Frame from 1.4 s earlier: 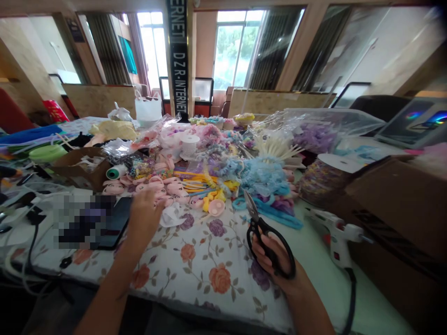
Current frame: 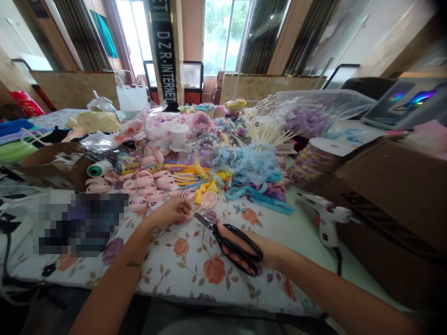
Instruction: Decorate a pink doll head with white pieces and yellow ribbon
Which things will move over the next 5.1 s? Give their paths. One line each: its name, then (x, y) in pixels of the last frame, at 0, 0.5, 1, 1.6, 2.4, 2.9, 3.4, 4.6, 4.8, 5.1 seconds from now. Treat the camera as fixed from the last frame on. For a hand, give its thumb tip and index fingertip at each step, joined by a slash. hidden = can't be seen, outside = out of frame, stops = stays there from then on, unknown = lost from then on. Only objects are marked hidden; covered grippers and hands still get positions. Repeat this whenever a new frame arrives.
pink doll head: (209, 199) (209, 199) (209, 199) (209, 199) (209, 199) (209, 199) (209, 199) (201, 191) (206, 188) (209, 193)
black scissors: (230, 243) (229, 242) (228, 241) (228, 240) (228, 241) (234, 240) (255, 232) (262, 231) stops
small white stick piece: (193, 212) (194, 214) (194, 214) (193, 213) (193, 216) (192, 211) (202, 210) (230, 203) (225, 199) (214, 195)
left hand: (190, 219)/(191, 213) (190, 219)/(193, 218) (189, 219)/(193, 219) (190, 219)/(194, 220) (190, 220)/(193, 220) (189, 217)/(192, 214) (203, 212)/(201, 200) (203, 198)/(198, 200) (201, 189)/(199, 189) (207, 193)/(205, 192)
right hand: (218, 222)/(226, 252) (216, 222)/(225, 250) (214, 222)/(226, 249) (215, 222)/(226, 250) (210, 226)/(229, 248) (220, 227)/(232, 257) (254, 227)/(244, 219) (232, 205)/(231, 205) (227, 200)/(225, 196) (218, 192)/(217, 193)

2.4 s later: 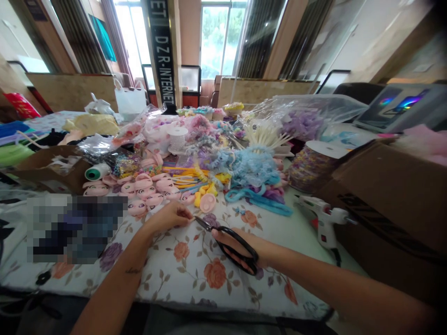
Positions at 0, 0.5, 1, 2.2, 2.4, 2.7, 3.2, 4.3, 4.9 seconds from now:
pink doll head: (207, 202) (207, 202) (207, 202) (202, 194) (206, 191) (210, 196) (213, 201) (207, 198) (203, 196)
black scissors: (229, 244) (234, 243) (254, 234) (261, 234) stops
small white stick piece: (193, 219) (192, 214) (202, 213) (230, 206) (225, 202) (214, 198) (217, 202) (215, 206) (211, 206)
left hand: (190, 223)/(193, 223) (189, 220)/(192, 217) (204, 215)/(201, 203) (204, 201)/(198, 203) (202, 192)/(199, 192) (207, 195)/(205, 195) (211, 202)/(210, 201) (211, 209)/(214, 207) (207, 207)/(209, 204)
right hand: (211, 229)/(230, 252) (221, 230)/(233, 260) (254, 230)/(244, 222) (232, 207)/(230, 208) (227, 202)/(225, 199) (218, 195)/(217, 195) (222, 201)/(219, 202) (220, 204)/(217, 206) (214, 204)/(212, 205)

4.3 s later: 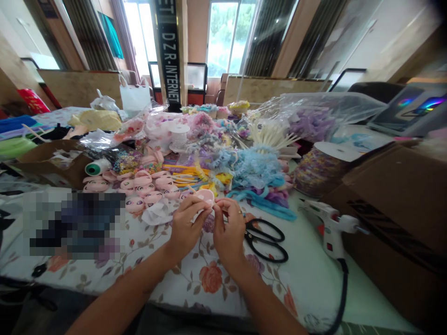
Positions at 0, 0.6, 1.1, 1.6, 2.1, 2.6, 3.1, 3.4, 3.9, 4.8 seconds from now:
small white stick piece: (213, 207) (209, 206) (201, 213) (203, 215) (202, 213) (203, 214) (202, 213) (203, 212) (205, 212) (212, 209)

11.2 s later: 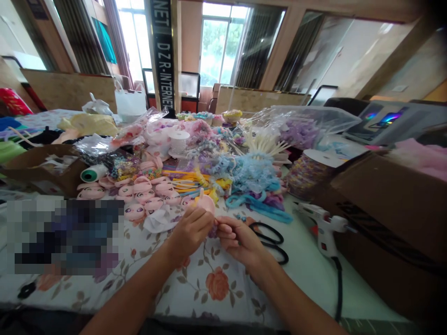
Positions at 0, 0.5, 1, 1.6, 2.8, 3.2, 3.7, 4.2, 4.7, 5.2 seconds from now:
pink doll head: (205, 205) (203, 204) (200, 202) (195, 199) (206, 201) (205, 200) (207, 202) (206, 201) (218, 213) (211, 216)
small white stick piece: (215, 219) (212, 215) (211, 217) (204, 211) (211, 216) (210, 214) (201, 217) (200, 217) (216, 231) hidden
left hand: (212, 223)/(212, 229) (211, 220)/(208, 228) (208, 215)/(210, 220) (200, 204)/(201, 209) (206, 215)/(214, 214) (207, 215)/(215, 213) (210, 213)/(214, 212) (208, 212)/(212, 211) (212, 220)/(220, 225) (208, 209)/(209, 198)
right hand: (216, 217)/(220, 225) (214, 218)/(215, 228) (213, 220)/(209, 217) (215, 219)/(216, 227) (213, 213)/(213, 218) (214, 213)/(214, 215) (213, 215)/(214, 216) (213, 217)/(213, 217) (222, 203)/(221, 204) (219, 207)/(218, 211)

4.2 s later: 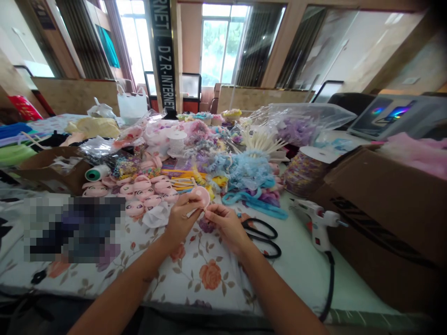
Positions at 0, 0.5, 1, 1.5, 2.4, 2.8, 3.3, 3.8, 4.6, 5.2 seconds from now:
pink doll head: (200, 197) (212, 208) (205, 211) (201, 209) (199, 208) (198, 210) (195, 216) (191, 216) (192, 211) (197, 209)
small white stick piece: (194, 212) (209, 225) hidden hidden hidden hidden hidden hidden hidden hidden
left hand: (202, 207)/(206, 206) (206, 215)/(213, 220) (202, 205)/(203, 195) (205, 207)/(204, 201) (204, 209)/(205, 207) (203, 208)/(205, 211) (200, 218)/(203, 216) (198, 216)/(198, 213) (199, 211)/(197, 210) (202, 209)/(202, 210)
right hand: (206, 212)/(206, 212) (215, 198)/(215, 200) (212, 203)/(212, 207) (211, 207)/(209, 207) (206, 210)/(205, 212) (205, 210)/(206, 213) (202, 219)/(204, 221) (200, 219)/(202, 221) (201, 213)/(202, 216) (203, 210)/(206, 213)

